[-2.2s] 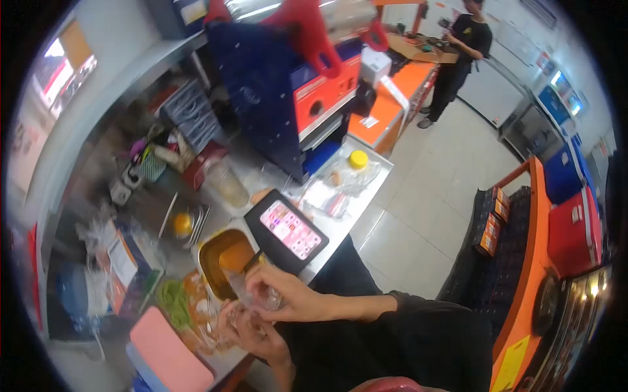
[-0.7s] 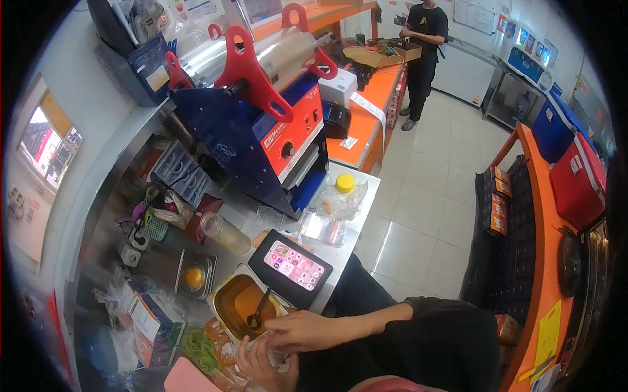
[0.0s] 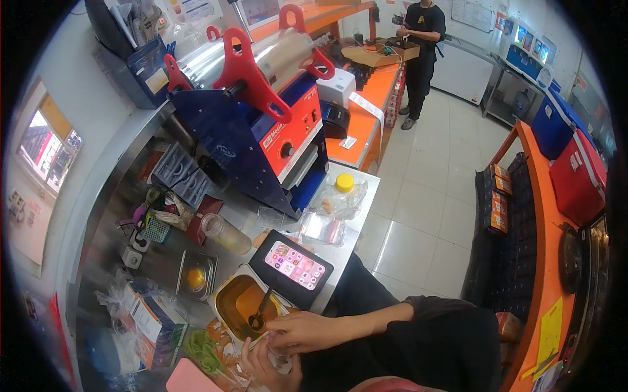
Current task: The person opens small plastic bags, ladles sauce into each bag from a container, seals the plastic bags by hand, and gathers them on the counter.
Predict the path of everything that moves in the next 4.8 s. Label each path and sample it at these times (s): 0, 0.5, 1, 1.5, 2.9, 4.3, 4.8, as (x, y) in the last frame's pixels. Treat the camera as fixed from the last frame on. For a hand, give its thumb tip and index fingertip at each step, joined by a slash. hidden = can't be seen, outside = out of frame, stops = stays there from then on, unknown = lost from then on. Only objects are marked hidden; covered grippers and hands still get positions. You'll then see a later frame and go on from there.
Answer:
small clear zip bag: (275, 353) (276, 353) (276, 354) (261, 363) hidden hidden (253, 369)
left hand: (294, 350)/(268, 338) (296, 349)/(269, 337) (296, 351)/(269, 339) (284, 358)/(246, 350) unknown
right hand: (288, 353)/(281, 346) (289, 353)/(278, 344) (288, 353)/(278, 344) (395, 148)/(401, 127) (387, 204)/(380, 188) (315, 292)/(314, 276) (270, 298)/(268, 282)

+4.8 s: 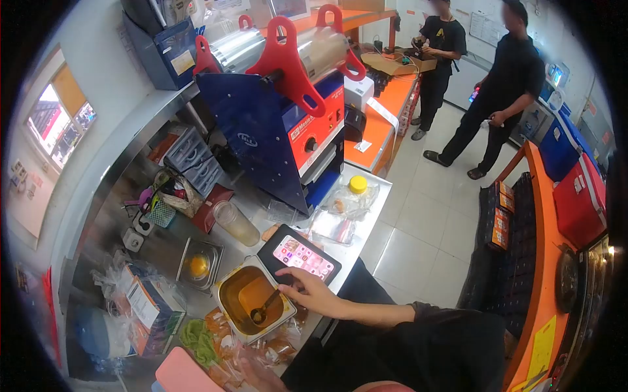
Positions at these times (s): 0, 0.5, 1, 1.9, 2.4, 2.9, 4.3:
black sauce ladle: (267, 305) (268, 306) (268, 308) (270, 284) (283, 295) (274, 281) (233, 286)
small clear zip bag: (253, 363) (255, 358) (254, 353) (250, 342) (250, 341) (241, 351) (232, 322)
left hand: (241, 360)/(238, 345) (240, 358)/(241, 341) (241, 356)/(243, 331) (240, 344)/(250, 321) (241, 341)/(250, 320) (220, 351)/(226, 330) (243, 321)/(219, 305)
right hand: (280, 291)/(278, 274) (284, 291)/(279, 297) (282, 294)/(275, 298) (286, 255)/(283, 262) (310, 254)/(304, 260) (307, 241)/(301, 248) (271, 228)/(263, 240)

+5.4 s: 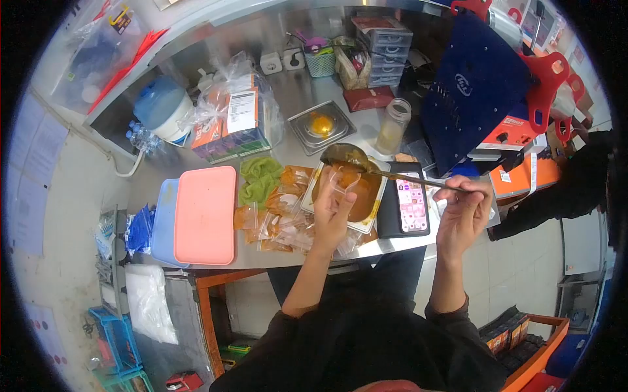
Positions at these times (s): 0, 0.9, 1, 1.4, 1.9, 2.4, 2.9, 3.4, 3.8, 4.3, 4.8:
black sauce ladle: (385, 173) (385, 182) (374, 194) (356, 199) stops
small clear zip bag: (341, 186) (320, 204) (314, 205) (359, 230) (362, 234) (362, 236) (320, 228) (252, 208) stops
small clear zip bag: hidden hidden hidden hidden hidden hidden hidden hidden hidden (443, 210) (452, 223)
left hand: (351, 193)/(340, 167) (304, 196)/(302, 170) (284, 198)/(298, 173) (330, 224)/(347, 183) (333, 229)/(328, 223) (343, 235)/(344, 228) (298, 239)/(299, 240) (251, 213)/(252, 208) (253, 211)/(251, 207) (246, 228)/(243, 221) (308, 233)/(308, 226)
right hand: (483, 194)/(465, 184) (440, 199)/(430, 197) (414, 200)/(407, 197) (369, 232)/(377, 194) (382, 234)/(400, 189) (363, 237)/(392, 178) (338, 249)/(346, 205) (433, 221)/(437, 209) (468, 208)/(471, 204) (455, 214)/(449, 201) (459, 232)/(458, 226)

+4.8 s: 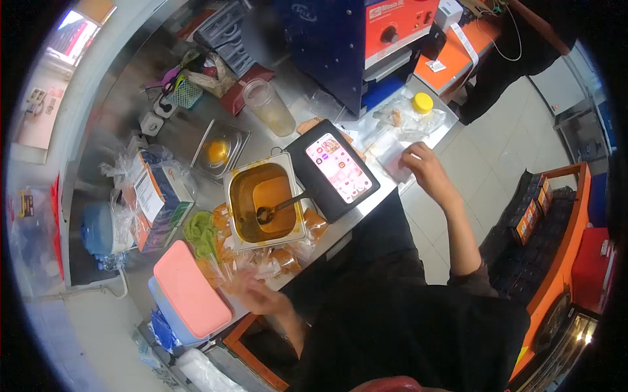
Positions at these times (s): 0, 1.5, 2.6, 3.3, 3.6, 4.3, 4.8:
small clear zip bag: (396, 163) (392, 168) (311, 264) (306, 273) (308, 268) (265, 276) (230, 282)
left hand: (245, 281)/(243, 273) (404, 191)/(408, 187) (307, 257)/(300, 257) (322, 289)/(296, 264) (307, 270)/(288, 255) (283, 287)/(254, 261) (206, 294)/(225, 263)
right hand: (411, 166)/(404, 162) (399, 168)/(385, 157) (320, 266)/(316, 254) (325, 275)/(314, 268) (321, 263)/(317, 256) (322, 209)/(326, 199) (283, 192)/(278, 192)

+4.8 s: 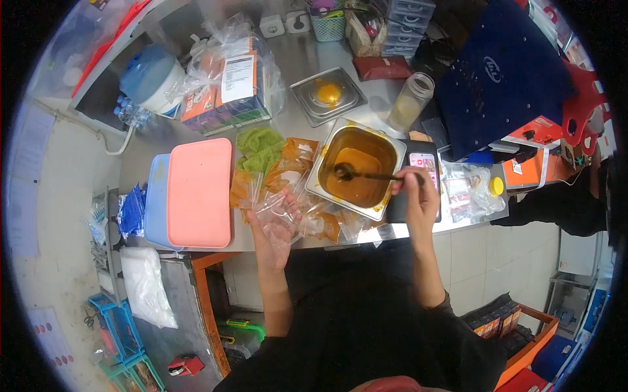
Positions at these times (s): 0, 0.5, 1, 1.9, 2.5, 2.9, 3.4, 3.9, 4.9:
black sauce ladle: (370, 175) (384, 166) (379, 172) (389, 186) (388, 181) (405, 181) (388, 195) (386, 178) (418, 132)
square metal sauce container: (357, 169) (357, 169) (357, 169) (378, 176) (383, 178) (390, 181) (405, 176) (381, 179) (381, 179)
small clear zip bag: (278, 214) (291, 217) (319, 203) (345, 202) (344, 203) (353, 209) (362, 199) (313, 194) (344, 164)
left hand: (246, 209)/(282, 192) (274, 218)/(288, 192) (301, 186)/(322, 176) (337, 196)/(354, 174) (341, 198)/(355, 175) (361, 188)/(368, 172) (372, 171)/(378, 165) (291, 167)/(318, 163) (359, 175)/(341, 134)
right hand: (408, 174)/(400, 171) (421, 161)/(413, 161) (417, 166)/(408, 167) (429, 176)/(420, 178) (431, 170)/(424, 170) (436, 188)/(428, 186) (440, 194)/(427, 194) (445, 183)/(433, 182) (493, 143)/(484, 142)

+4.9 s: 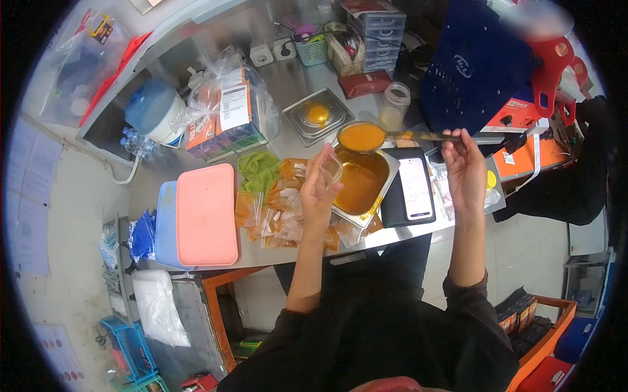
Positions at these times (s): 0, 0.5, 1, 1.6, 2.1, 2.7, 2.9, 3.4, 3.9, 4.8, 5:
black sauce ladle: (394, 136) (376, 148) (375, 149) (379, 153) (376, 175) (375, 144) (384, 161) (373, 172) (363, 183) stops
small clear zip bag: (331, 173) (335, 180) (335, 180) (333, 178) (332, 184) (333, 182) (323, 187) (344, 206) (347, 216) (342, 227) (277, 202)
left hand: (344, 181)/(326, 148) (348, 187)/(342, 174) (346, 189)/(337, 164) (328, 192)/(330, 161) (325, 187)/(328, 155) (327, 192)/(333, 154) (301, 190)/(315, 150) (333, 205)/(350, 161) (339, 210)/(337, 202) (325, 213)/(327, 212) (257, 187)/(259, 189)
right hand: (466, 134)/(457, 134) (452, 135)/(440, 137) (463, 137)/(445, 139) (484, 156)/(463, 152) (490, 209)/(476, 190) (440, 171)/(431, 167) (439, 171)/(430, 170) (359, 196)/(366, 162) (364, 206)/(396, 153) (360, 223)/(377, 174) (440, 197)/(447, 175)

